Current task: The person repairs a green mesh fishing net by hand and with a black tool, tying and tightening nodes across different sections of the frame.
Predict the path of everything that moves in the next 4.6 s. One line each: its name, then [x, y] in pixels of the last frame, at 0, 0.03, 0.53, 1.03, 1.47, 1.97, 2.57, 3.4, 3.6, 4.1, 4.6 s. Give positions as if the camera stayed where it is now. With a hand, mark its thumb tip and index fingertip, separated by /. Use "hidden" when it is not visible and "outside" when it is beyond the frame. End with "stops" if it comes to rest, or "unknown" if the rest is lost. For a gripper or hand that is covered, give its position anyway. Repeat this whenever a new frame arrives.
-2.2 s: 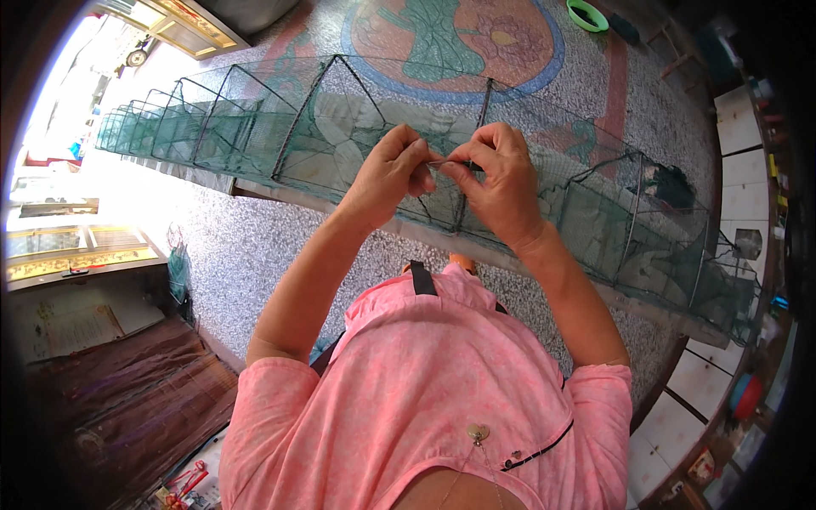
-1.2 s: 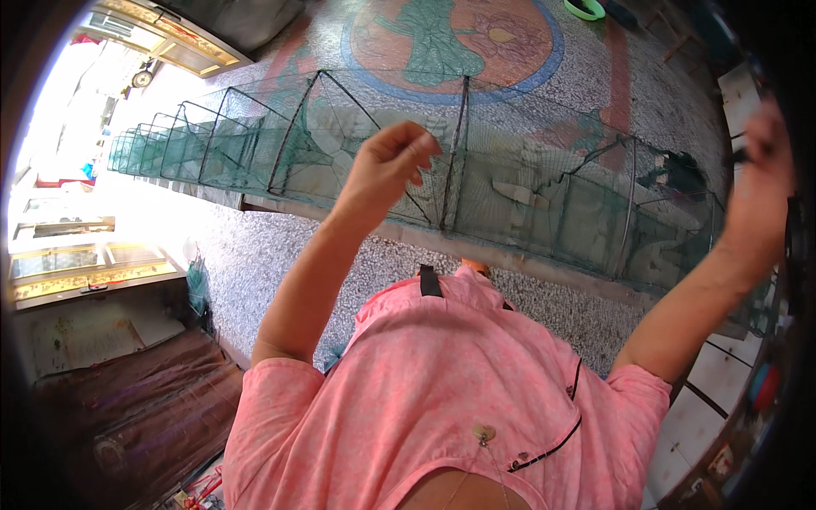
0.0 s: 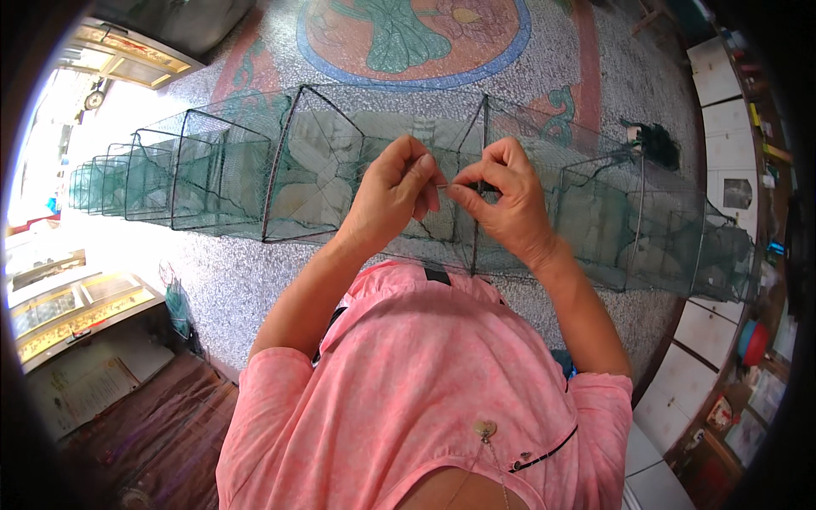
black netting needle tool: [486, 187] [487, 187] [667, 150] [753, 168] [541, 171] [521, 168] [490, 164] [570, 150] [592, 147] [526, 156] [483, 152]
left hand: [430, 155]/[433, 171] [430, 156]/[433, 172] [458, 181]/[457, 171] [471, 168]/[469, 166] [431, 123]/[434, 142] [436, 145]/[440, 158] [446, 143]/[448, 158] [475, 158]/[476, 154] [438, 107]/[445, 119] [447, 128]/[450, 143] [432, 120]/[437, 136]
right hand: [459, 194]/[469, 182] [458, 194]/[469, 183] [710, 157]/[685, 151] [773, 155]/[765, 148] [519, 169]/[519, 162] [490, 172]/[499, 161] [461, 169]/[468, 160] unknown

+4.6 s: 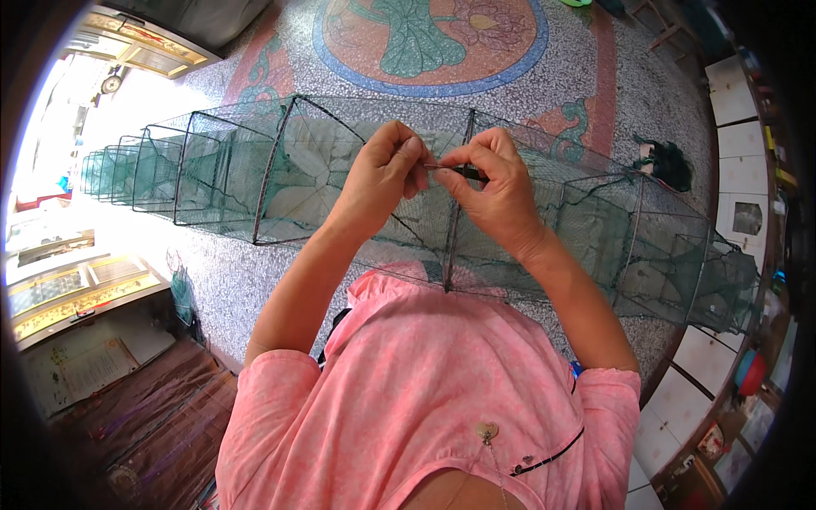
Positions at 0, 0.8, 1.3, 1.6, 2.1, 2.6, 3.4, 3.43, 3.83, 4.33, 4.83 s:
black netting needle tool: [469, 172] [633, 93] [629, 136] [530, 168] [511, 165] [476, 159] [694, 170] [691, 171] [671, 169] [536, 163] [516, 157]
left hand: [419, 138]/[424, 154] [456, 174]/[458, 160] [438, 130]/[444, 141] [440, 128]/[445, 140] [435, 141]/[437, 151] [422, 127]/[426, 141] [464, 173]/[473, 161] [464, 173]/[471, 162] [441, 124]/[448, 136] [432, 110]/[435, 125] [427, 119]/[429, 130]
right hand: [447, 176]/[455, 163] [712, 58]/[683, 47] [608, 115]/[602, 99] [505, 164]/[507, 158] [483, 162]/[491, 151] [449, 160]/[458, 151] unknown

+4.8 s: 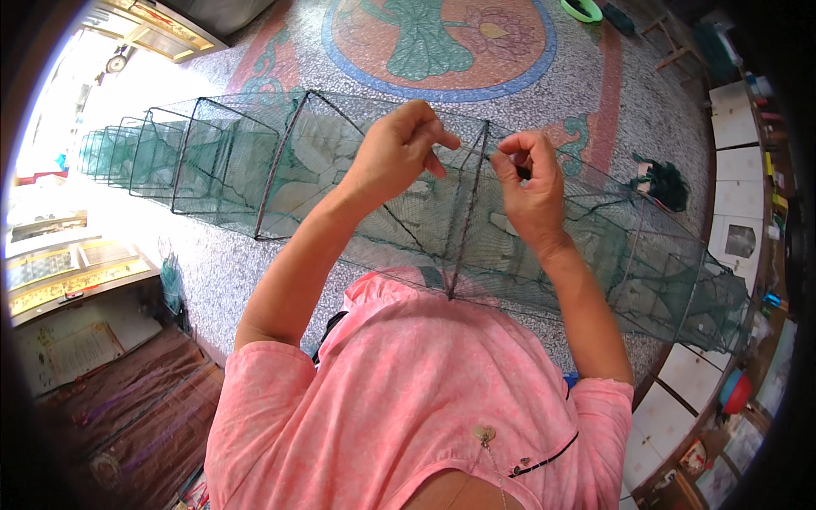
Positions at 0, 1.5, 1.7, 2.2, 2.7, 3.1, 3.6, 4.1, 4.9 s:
black netting needle tool: [524, 171] [757, 184] [568, 164] [522, 162] [471, 134] [458, 100] [622, 105] [747, 147] [527, 161]
left hand: [440, 126]/[441, 138] [466, 99]/[468, 112] [455, 74]/[455, 91] [461, 110]/[458, 119] [450, 114]/[447, 120] [433, 98]/[435, 103] [486, 147]/[501, 132] [475, 97]/[474, 109] [469, 103]/[466, 110]
right hand: [488, 161]/[499, 146] [718, 166]/[715, 153] [541, 155]/[542, 150] [499, 152]/[507, 147] [463, 133]/[469, 121] [427, 91]/[437, 89] unknown

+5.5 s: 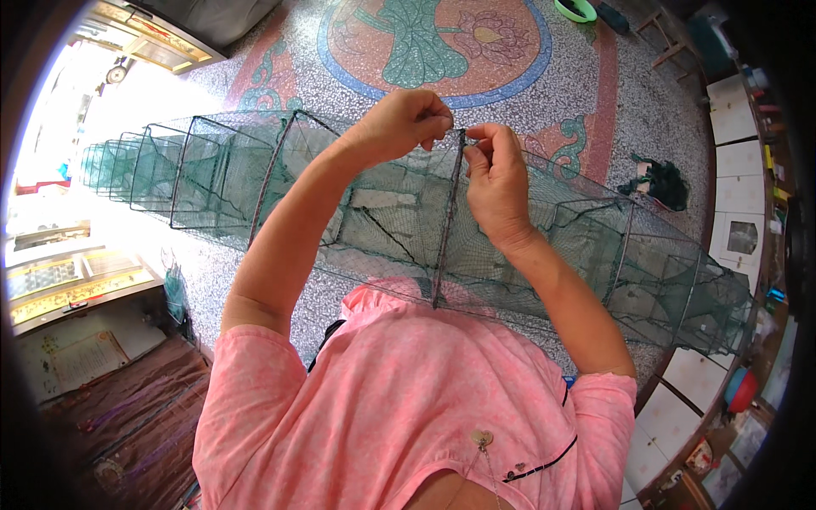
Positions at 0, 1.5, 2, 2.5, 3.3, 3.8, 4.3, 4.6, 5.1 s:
long green mesh fishing net trap: [422, 215] [423, 223] [422, 225] [424, 227] [423, 227] [423, 231] stops
black netting needle tool: [485, 153] [730, 98] [537, 179] [530, 171] [490, 188] [443, 64] [697, 67] [638, 79] [513, 136]
left hand: [450, 127]/[447, 128] [463, 123]/[462, 133] [447, 100]/[449, 109] [452, 113]/[452, 121] [447, 118]/[445, 131] [446, 120]/[449, 131] [469, 141]/[487, 127] [457, 135]/[466, 136] [429, 165]/[446, 160]

